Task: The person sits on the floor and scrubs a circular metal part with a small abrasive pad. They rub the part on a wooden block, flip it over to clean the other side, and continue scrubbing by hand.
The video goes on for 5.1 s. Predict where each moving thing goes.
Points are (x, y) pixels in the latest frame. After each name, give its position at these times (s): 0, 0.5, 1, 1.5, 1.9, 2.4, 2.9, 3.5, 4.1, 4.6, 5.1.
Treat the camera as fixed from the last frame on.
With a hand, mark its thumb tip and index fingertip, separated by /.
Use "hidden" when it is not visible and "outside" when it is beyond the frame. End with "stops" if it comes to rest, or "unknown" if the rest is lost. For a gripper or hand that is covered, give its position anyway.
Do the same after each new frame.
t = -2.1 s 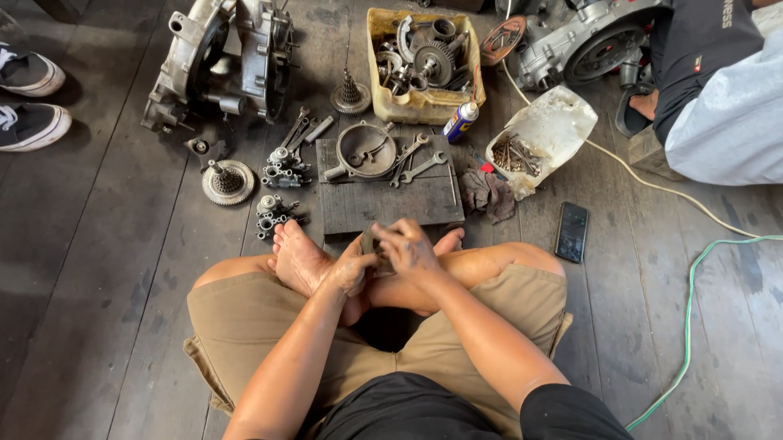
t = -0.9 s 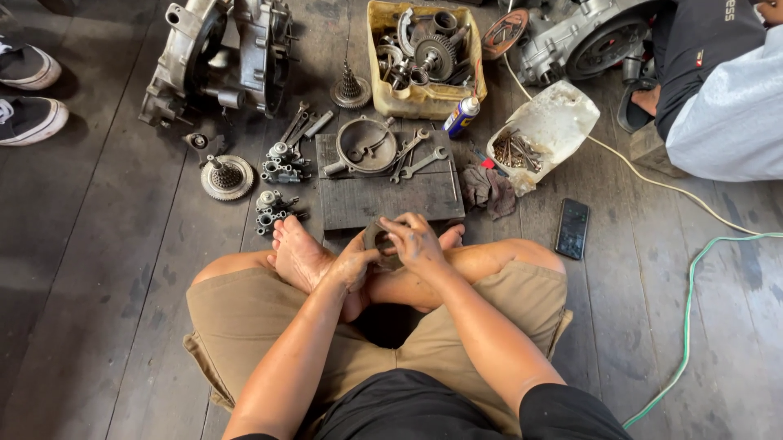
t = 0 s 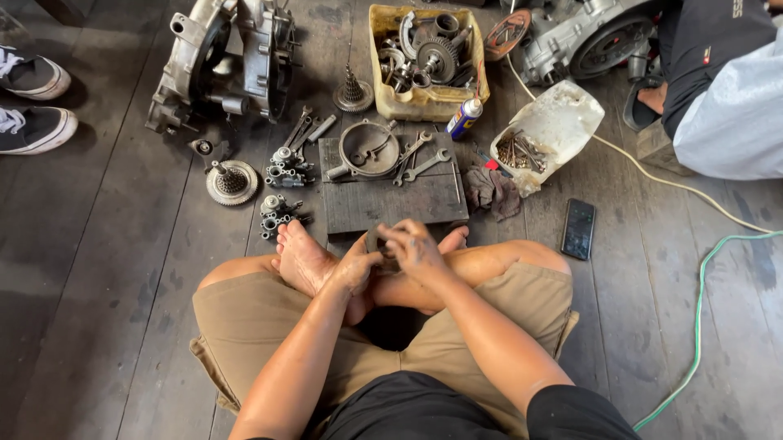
circular metal ring plate: (384, 248) (383, 249) (383, 249) (384, 250) (384, 248) (386, 250) (388, 253) (387, 250) (397, 266) (406, 277) (406, 277)
small abrasive pad: (373, 240) (373, 238) (372, 240) (373, 243) (373, 246) hidden hidden (376, 246) (401, 245) (410, 249) (414, 248)
left hand: (389, 262)/(391, 237) (390, 260)/(388, 234) (390, 263)/(390, 234) (390, 267)/(391, 236) (388, 266)/(388, 242) (389, 270)/(390, 236) (391, 272)/(391, 236) (390, 268)/(391, 241) (401, 257)/(404, 248) (405, 268)/(412, 260) (400, 269)/(408, 259)
right hand: (388, 241)/(379, 230) (389, 240)/(381, 229) (389, 241)/(378, 229) (392, 239)/(387, 227) (384, 251)/(376, 238) (394, 246)/(387, 232) (393, 242)/(386, 227) (384, 252)/(376, 235) (406, 247)/(395, 237) (402, 252)/(397, 239) (407, 251)/(404, 240)

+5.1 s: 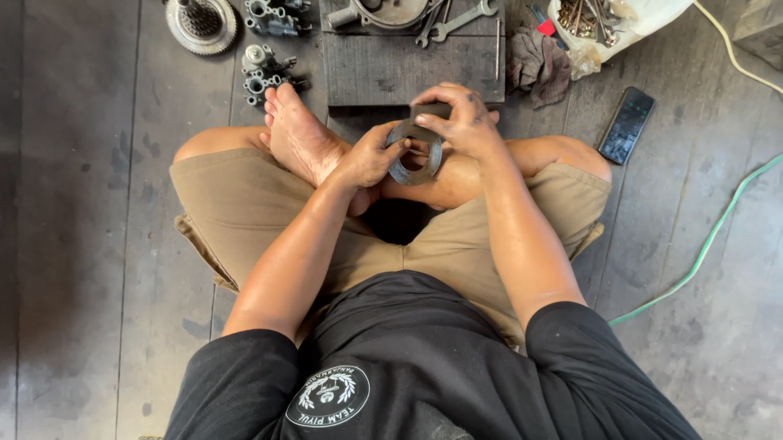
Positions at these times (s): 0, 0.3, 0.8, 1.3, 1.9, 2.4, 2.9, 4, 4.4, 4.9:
circular metal ring plate: (415, 154) (415, 155) (412, 154) (413, 158) (413, 151) (409, 142) (402, 145) (412, 154) (410, 164) (404, 160)
small abrasive pad: (429, 119) (431, 119) (432, 116) (425, 122) (420, 118) (420, 114) (417, 114) (417, 113) (415, 120) (414, 125)
left hand: (409, 144)/(420, 132) (409, 148)/(421, 133) (413, 148)/(419, 134) (412, 146)/(417, 143) (414, 140)/(420, 133) (409, 139)/(419, 128) (406, 139)/(412, 124) (412, 142)/(415, 145) (413, 151)/(418, 151) (412, 146)/(417, 144)
right hand: (420, 122)/(417, 106) (418, 125)/(419, 107) (417, 123)/(420, 105) (413, 131)/(412, 102) (407, 125)/(407, 105) (406, 119)/(405, 105) (401, 119)/(412, 105) (404, 122)/(413, 111) (401, 128)/(409, 115) (405, 138)/(406, 125)

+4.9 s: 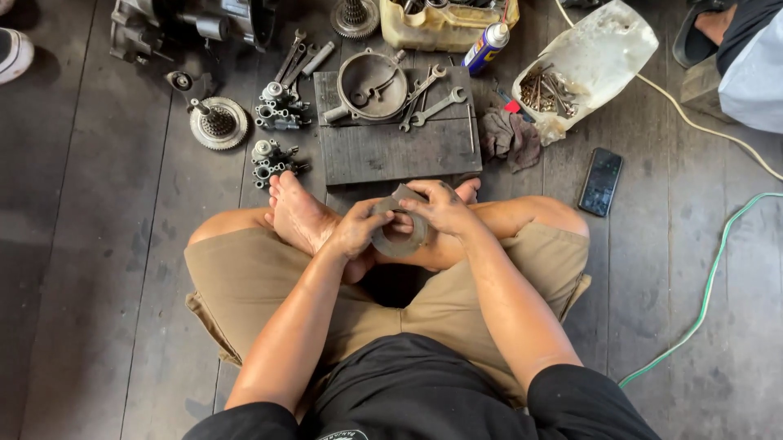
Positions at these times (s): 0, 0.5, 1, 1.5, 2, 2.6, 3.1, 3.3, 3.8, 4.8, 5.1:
circular metal ring plate: (398, 227) (394, 223) (395, 228) (400, 233) (401, 231) (408, 243) (401, 227) (407, 236) (400, 225) stops
left hand: (404, 215)/(408, 213) (395, 211)/(398, 211) (402, 215)/(405, 218) (402, 223)/(407, 219) (402, 219)/(407, 214) (411, 235)/(418, 227) (409, 215)/(407, 212) (411, 224)/(413, 224) (405, 215)/(408, 212) (412, 211)/(411, 209) (413, 213)/(416, 213)
right hand: (399, 207)/(399, 195) (398, 210)/(399, 199) (395, 207)/(391, 196) (402, 202)/(396, 195) (399, 207)/(397, 200) (392, 208)/(386, 199) (396, 205)/(391, 194) (395, 207)/(390, 195) (400, 203)/(396, 193) (396, 194)/(390, 186) (394, 191)/(386, 186)

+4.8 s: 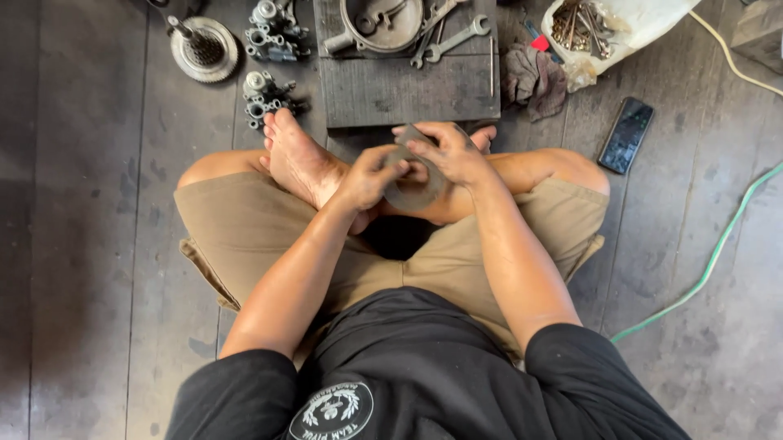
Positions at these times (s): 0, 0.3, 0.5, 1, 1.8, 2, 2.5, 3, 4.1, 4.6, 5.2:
circular metal ring plate: (412, 178) (413, 180) (411, 171) (397, 141) (398, 155) (386, 148) (388, 144) (384, 150) (394, 167) (379, 168) (381, 152)
left hand: (421, 165)/(420, 163) (422, 167)/(425, 168) (413, 159)/(412, 148) (386, 133)/(383, 115) (402, 173)/(398, 150) (373, 149)/(385, 130) (366, 144)/(386, 125) (370, 146)/(390, 135) (372, 167)/(400, 150) (353, 162)/(388, 149) (354, 148)/(390, 136)
right hand: (404, 146)/(398, 136) (402, 142)/(393, 136) (411, 136)/(418, 122) (405, 125)/(404, 100) (419, 125)/(420, 92) (409, 128)/(414, 90) (409, 133)/(406, 101) (409, 127)/(421, 83) (402, 140)/(424, 82) (380, 163)/(405, 100) (383, 201)/(405, 122)

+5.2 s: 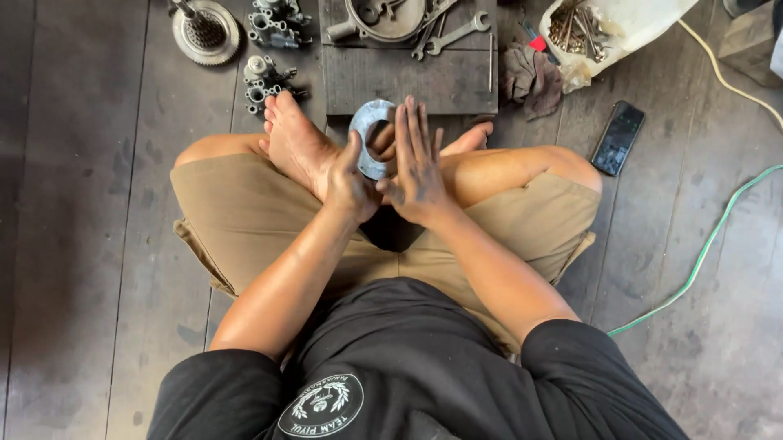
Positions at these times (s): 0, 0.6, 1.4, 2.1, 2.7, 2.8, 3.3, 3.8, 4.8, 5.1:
circular metal ring plate: (377, 139) (376, 148) (378, 167) (371, 159) (375, 165) (374, 166) (371, 152) (375, 160) (392, 168) (393, 163)
left hand: (349, 134)/(386, 124) (355, 138)/(380, 133) (376, 151)/(388, 151) (369, 148)/(371, 161) (364, 141)/(380, 147) (358, 136)/(386, 144) (362, 133)/(375, 145) (367, 145)/(375, 157) (379, 166)/(403, 155) (396, 168)/(399, 169)
right hand: (377, 186)/(401, 108) (383, 154)/(413, 84) (365, 177)/(398, 94) (367, 207)/(381, 122) (367, 171)/(396, 95) (362, 209)/(381, 127) (368, 190)/(387, 108) (369, 189)/(395, 108) (409, 123)/(406, 91) (409, 118)/(410, 83)

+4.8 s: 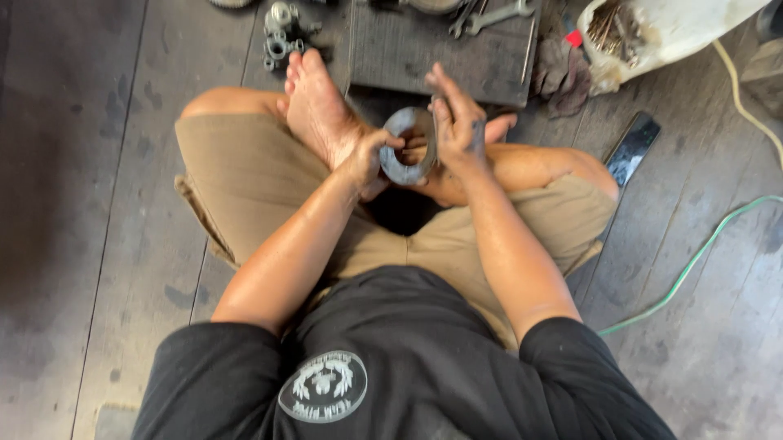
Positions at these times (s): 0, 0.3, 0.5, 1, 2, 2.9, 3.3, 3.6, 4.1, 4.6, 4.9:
circular metal ring plate: (409, 145) (409, 141) (409, 147) (404, 160) (404, 164) (400, 157) (403, 154) (394, 138) (404, 146) (406, 150) (393, 134)
small abrasive pad: hidden hidden hidden hidden hidden (435, 117) (456, 128) (437, 145) (436, 138) (428, 120) (428, 109)
left hand: (396, 142)/(421, 133) (413, 146)/(415, 147) (405, 146)/(414, 145) (393, 148)/(416, 142) (401, 161)/(414, 150) (394, 163)/(400, 165) (381, 159)/(395, 144) (392, 140)/(389, 126) (398, 154)/(395, 144) (403, 157)/(398, 152) (385, 140)/(392, 131)
right hand: (436, 100)/(440, 65) (438, 95)/(445, 58) (440, 101)/(435, 72) (440, 121)/(418, 112) (434, 114)/(433, 91) (426, 115)/(430, 119) (465, 106)/(459, 110) (434, 120)/(436, 128) (428, 114)/(437, 114) (420, 108)/(425, 100) (418, 108)/(427, 94)

